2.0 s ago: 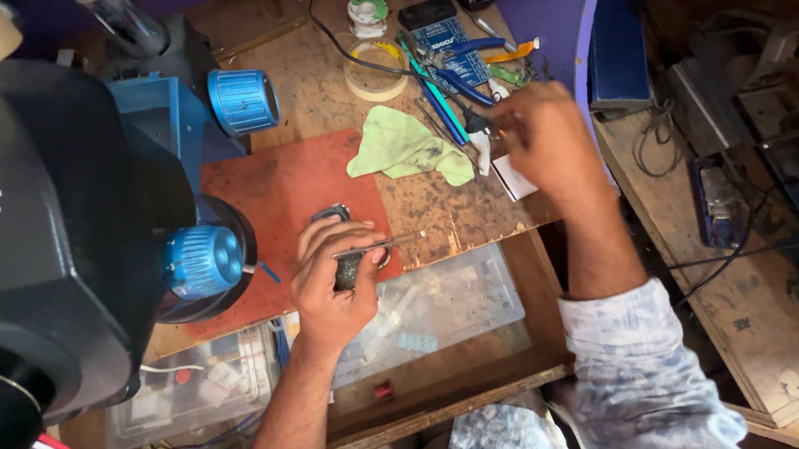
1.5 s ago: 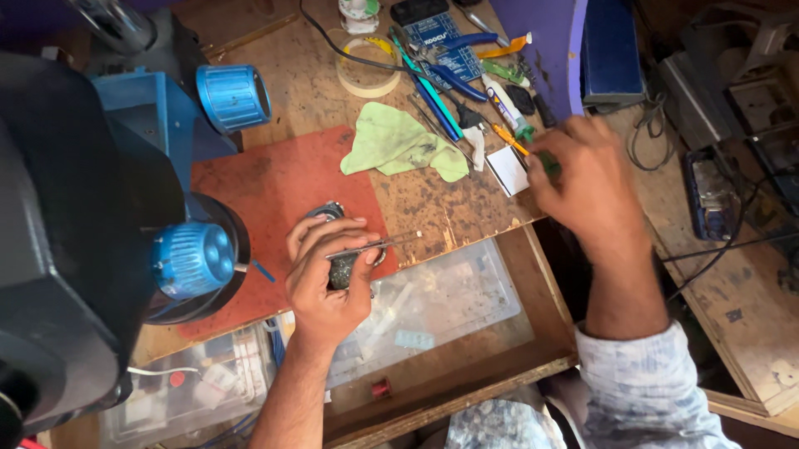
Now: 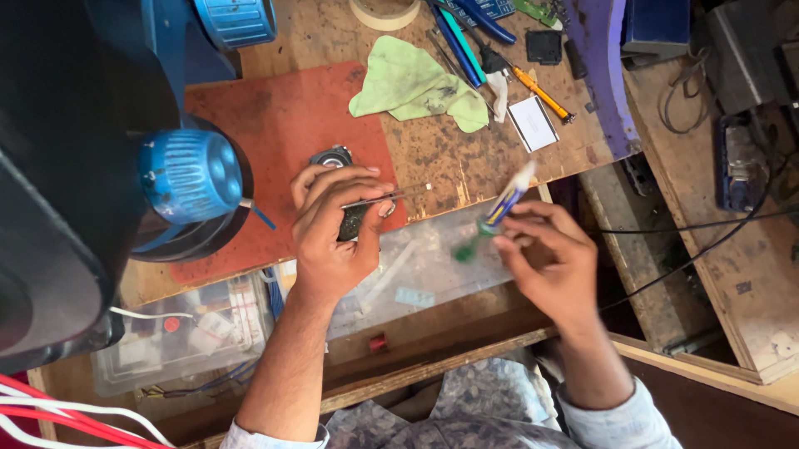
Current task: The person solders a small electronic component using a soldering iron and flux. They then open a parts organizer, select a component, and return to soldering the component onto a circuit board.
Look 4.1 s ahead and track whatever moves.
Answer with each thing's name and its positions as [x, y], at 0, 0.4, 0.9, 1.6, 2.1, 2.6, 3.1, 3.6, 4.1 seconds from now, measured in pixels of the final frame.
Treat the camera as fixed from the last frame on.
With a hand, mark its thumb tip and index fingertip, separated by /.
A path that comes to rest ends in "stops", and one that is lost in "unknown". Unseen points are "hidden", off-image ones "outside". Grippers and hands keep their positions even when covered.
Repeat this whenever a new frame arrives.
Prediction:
flux syringe with green plunger: [497, 213] [490, 210] [564, 247] [560, 126] [527, 153] [522, 153] [520, 154] [517, 158] [514, 161]
right hand: [500, 239]/[505, 217] [486, 227]/[502, 212] [565, 241]/[560, 208] [690, 168]/[531, 152] [652, 129]/[529, 185] [641, 130]/[519, 189] [638, 133]/[517, 193] [636, 136]/[513, 195] [626, 140]/[508, 198]

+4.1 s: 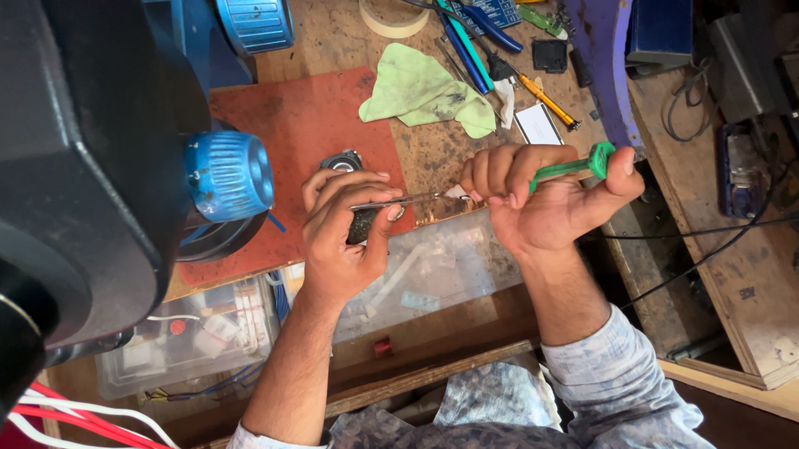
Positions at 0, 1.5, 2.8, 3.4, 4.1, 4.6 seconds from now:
flux syringe with green plunger: [529, 176] [550, 66] stops
black soldering iron: hidden hidden [698, 243] [693, 243] [610, 275] [534, 250]
tiny white electronic component: [436, 195] [454, 198] [451, 196] [449, 196] [443, 201] [428, 200]
right hand: [641, 160]/[521, 212] outside [688, 208]/[685, 202] [677, 209]/[677, 201] [569, 232]/[569, 214] [475, 225]/[473, 211]

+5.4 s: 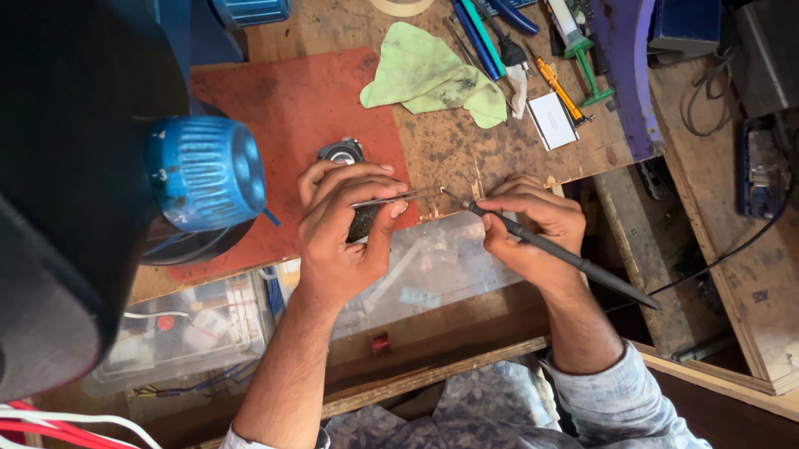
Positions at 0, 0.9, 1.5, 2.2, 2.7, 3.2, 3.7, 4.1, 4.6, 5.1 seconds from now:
flux syringe with green plunger: [576, 44] [576, 44] [576, 44] [576, 44] [576, 44] [576, 44] [598, 48] [545, 221] [535, 228] [536, 226]
black soldering iron: [547, 246] [546, 243] [544, 243] [543, 244] [542, 246] [615, 130] [606, 90] [588, 251] [579, 258] [576, 257]
right hand: [484, 216]/[483, 201] [486, 216]/[484, 201] [484, 216]/[484, 202] [483, 217]/[482, 203] [485, 217]/[485, 204] [581, 92]/[587, 86] [585, 70]/[597, 53] [545, 236]/[559, 209] [542, 247]/[548, 221] [539, 245]/[545, 221]

